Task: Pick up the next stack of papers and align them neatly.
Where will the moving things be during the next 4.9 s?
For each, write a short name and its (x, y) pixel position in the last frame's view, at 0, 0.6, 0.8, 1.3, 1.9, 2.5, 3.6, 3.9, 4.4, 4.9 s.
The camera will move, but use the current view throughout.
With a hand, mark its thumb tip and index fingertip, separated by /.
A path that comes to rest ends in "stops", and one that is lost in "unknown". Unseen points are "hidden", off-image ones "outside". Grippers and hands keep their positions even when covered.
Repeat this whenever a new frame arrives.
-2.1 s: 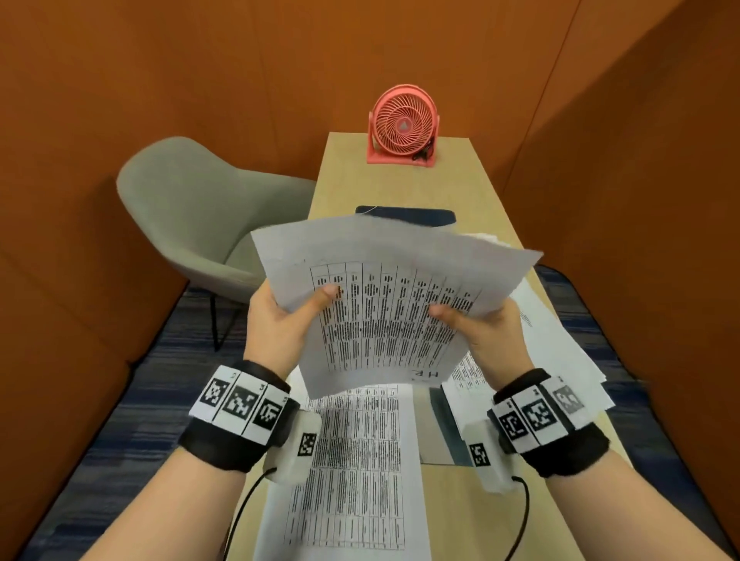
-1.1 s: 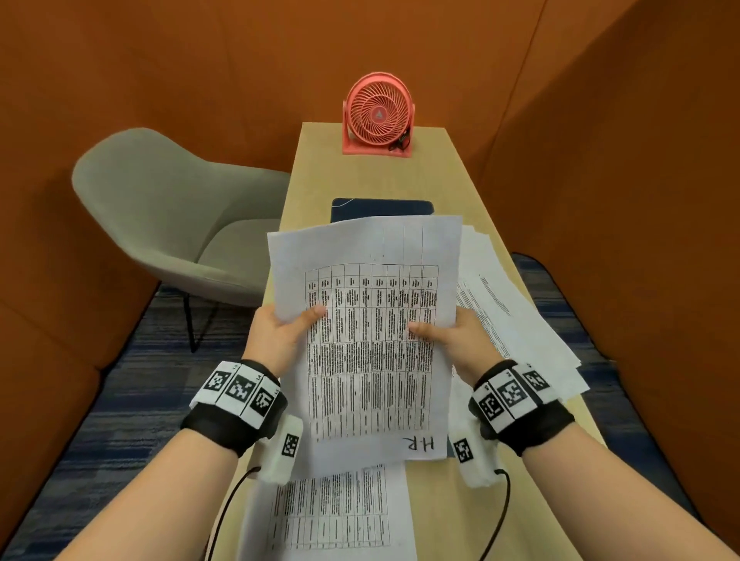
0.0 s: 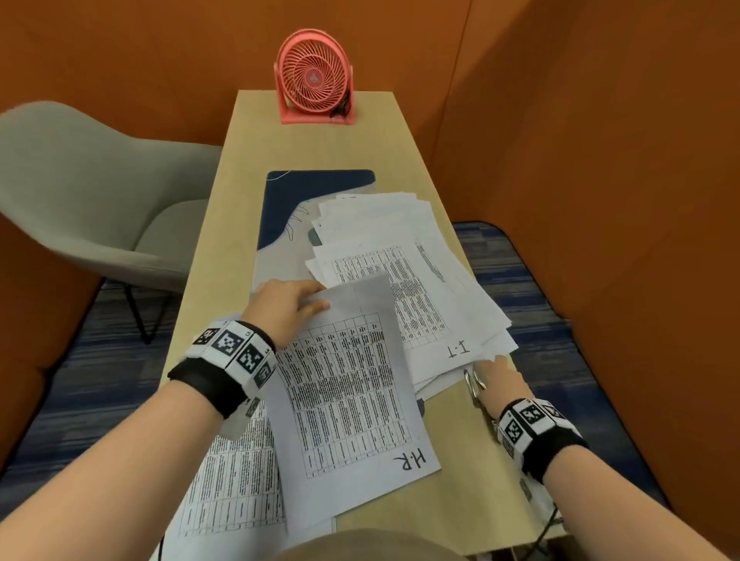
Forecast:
printed papers marked H-R: (345, 396) (354, 398) (357, 399) (359, 407) (368, 409) (350, 408) (243, 281) (238, 315) (261, 425) (267, 437)
beige stapler: (476, 385) (446, 227) (414, 238) (406, 255) (412, 259) (459, 370) (471, 385) stops
left hand: (327, 298)/(326, 297) (350, 297)/(366, 276) (355, 294)/(369, 274) (364, 299)/(375, 275) (351, 314)/(367, 292) (328, 307)/(335, 295) (164, 276)/(148, 252) (180, 332)/(169, 312) (205, 388)/(199, 387) (209, 413)/(177, 398)
right hand: (481, 385)/(483, 368) (412, 226)/(428, 216) (385, 232)/(400, 230) (379, 247)/(396, 249) (386, 252)/(409, 223) (455, 368)/(463, 346) (313, 281)/(300, 266) (293, 333)/(298, 329) (310, 416)/(314, 407) (298, 407)/(327, 390)

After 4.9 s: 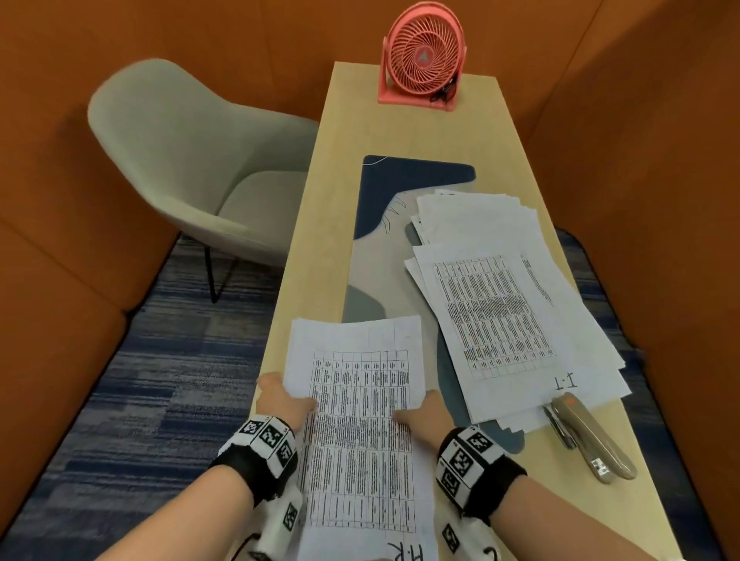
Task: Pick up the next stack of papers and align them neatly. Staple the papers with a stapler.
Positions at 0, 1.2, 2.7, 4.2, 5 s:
printed papers marked H-R: (358, 437) (342, 436) stops
printed papers marked I-T: (494, 318) (488, 314) (459, 390) (474, 426) (473, 427)
beige stapler: (591, 437) hidden hidden (498, 355) (496, 351)
left hand: (310, 405)/(277, 383) (451, 309)/(430, 303) (414, 331)/(412, 335) (457, 331)/(463, 353) (457, 327)/(468, 346)
right hand: (395, 415)/(420, 400) (492, 338)/(543, 304) (574, 406)/(583, 375) (469, 353)/(491, 318) (467, 348)/(487, 312)

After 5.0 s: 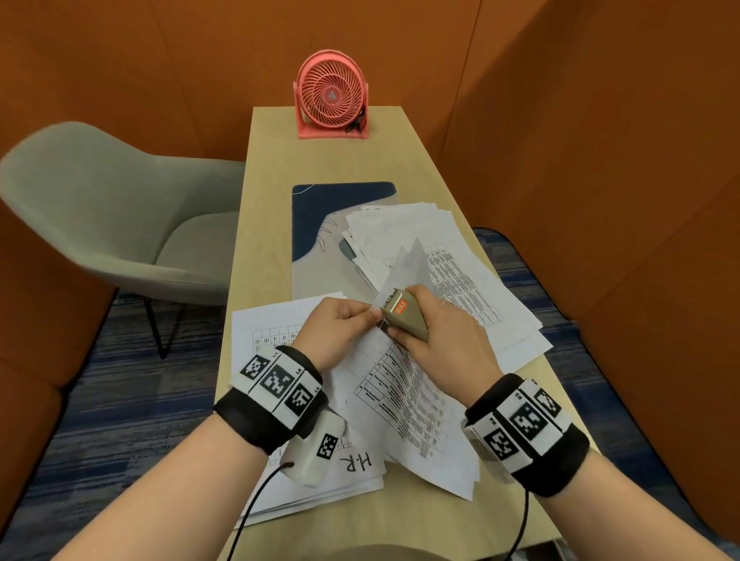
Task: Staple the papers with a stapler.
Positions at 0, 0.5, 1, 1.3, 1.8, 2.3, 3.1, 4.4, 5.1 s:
printed papers marked I-T: (402, 387) (399, 403) (392, 397) (391, 395) (389, 397) (396, 384) (433, 369) (387, 370) (390, 370)
beige stapler: (406, 317) (398, 328) (386, 341) (388, 347) (399, 338) (443, 349) (665, 545) hidden hidden
left hand: (377, 308)/(390, 322) (372, 324)/(383, 335) (364, 329)/(372, 340) (370, 331)/(380, 346) (368, 352)/(377, 344) (370, 342)/(380, 330) (394, 328)/(399, 310) (346, 304)/(363, 282) (354, 309)/(396, 273)
right hand: (387, 324)/(401, 291) (371, 334)/(380, 298) (364, 346)/(372, 313) (379, 353)/(378, 318) (371, 338)/(385, 316) (412, 339)/(426, 322) (663, 519)/(671, 536) (440, 301)/(442, 283) (416, 297)/(413, 291)

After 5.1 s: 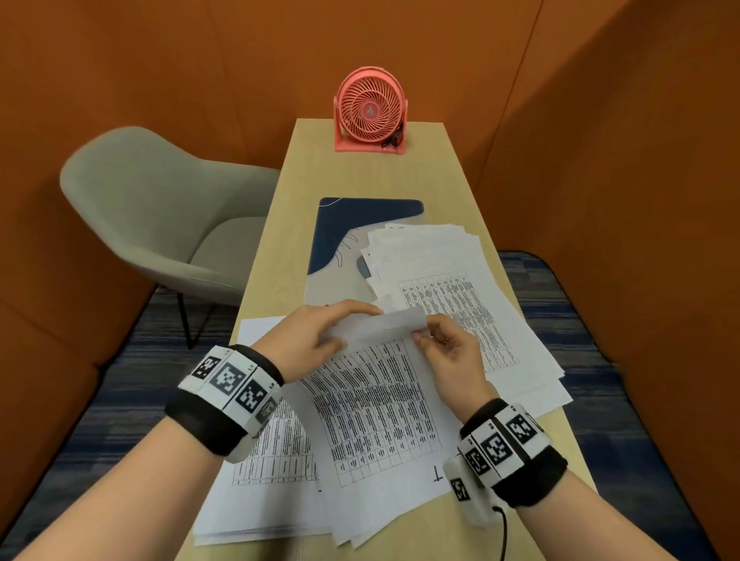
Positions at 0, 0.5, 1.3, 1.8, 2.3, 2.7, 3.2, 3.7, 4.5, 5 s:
printed papers marked I-T: (370, 411) (362, 426) (361, 395) (324, 337) (323, 343) (352, 379) (355, 391) (358, 392) (372, 400) (375, 395)
beige stapler: hidden hidden hidden hidden hidden (501, 443) (478, 411) (502, 294) (469, 270) (486, 273)
left hand: (342, 340)/(386, 309) (353, 341)/(365, 323) (319, 309)/(267, 237) (279, 297)/(275, 280) (282, 294)/(269, 278) (310, 304)/(309, 290) (321, 332)/(315, 328) (321, 334)/(321, 328) (342, 338)/(341, 349) (338, 334)/(340, 340)
right hand: (412, 334)/(406, 328) (391, 339)/(381, 334) (391, 337)/(397, 332) (379, 319)/(386, 292) (368, 321)/(378, 300) (403, 303)/(402, 290) (481, 400)/(489, 394) (490, 280)/(505, 277) (452, 241)/(458, 240) (471, 248)/(481, 240)

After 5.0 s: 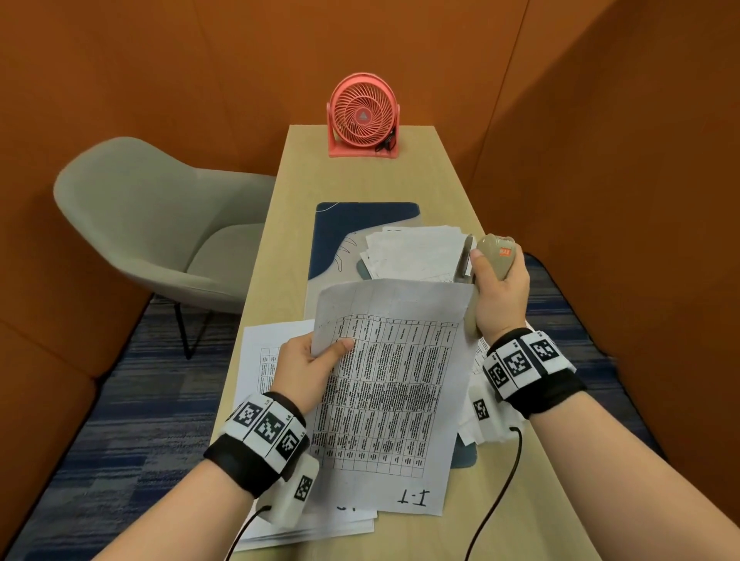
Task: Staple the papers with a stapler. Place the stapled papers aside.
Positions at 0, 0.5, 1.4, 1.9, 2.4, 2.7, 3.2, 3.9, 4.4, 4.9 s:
printed papers marked I-T: (387, 396) (384, 403) (288, 419) (286, 424) (290, 410) (270, 466) stops
unlabelled printed papers: (464, 323) (464, 323) (464, 323) (464, 323) (464, 323) (464, 323) (460, 324) (433, 333) (394, 408) (377, 393)
beige stapler: (489, 272) (483, 276) (376, 388) (357, 394) (405, 368) (494, 381) (491, 399) (506, 367) (431, 397) (423, 366)
left hand: (347, 338)/(349, 343) (346, 345)/(349, 350) (260, 360)/(256, 358) (257, 396)/(235, 387) (298, 362)/(281, 334) (403, 359)/(405, 356) (434, 356)/(420, 355) (401, 360)/(413, 347) (351, 424)/(358, 426) (323, 346)/(291, 293)
right hand: (473, 249)/(483, 241) (463, 257)/(490, 229) (353, 363)/(357, 370) (337, 372)/(342, 379) (389, 347)/(391, 355) (475, 376)/(493, 351) (490, 391)/(500, 350) (490, 353)/(496, 355) (408, 382)/(416, 386) (402, 379)/(406, 357)

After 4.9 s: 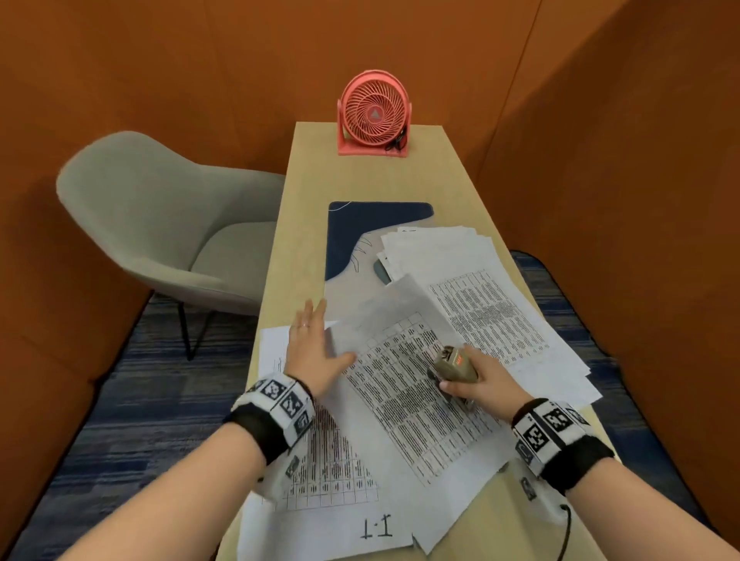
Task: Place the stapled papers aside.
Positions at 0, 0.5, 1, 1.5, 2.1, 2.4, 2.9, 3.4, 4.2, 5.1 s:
unlabelled printed papers: (414, 399) (399, 416) (388, 426) (390, 431) (393, 434) (395, 438) (389, 437) (393, 445) (458, 432) (520, 454)
beige stapler: (454, 370) (428, 354) (391, 356) (387, 357) (384, 375) (382, 374) (392, 368) (408, 385) (672, 478) outside
left hand: (355, 350)/(320, 295) (363, 346)/(366, 353) (360, 349)/(368, 360) (365, 360)/(371, 374) (366, 368)/(353, 389) (364, 365)/(353, 380) (371, 381)/(372, 377) (364, 385)/(369, 386) (383, 378)/(407, 372) (439, 384)/(452, 373)
right hand: (437, 385)/(439, 361) (413, 360)/(424, 336) (368, 358)/(389, 338) (359, 363)/(383, 337) (367, 382)/(385, 363) (367, 383)/(382, 357) (360, 374)/(381, 363) (371, 376)/(382, 366) (641, 465)/(669, 477) outside

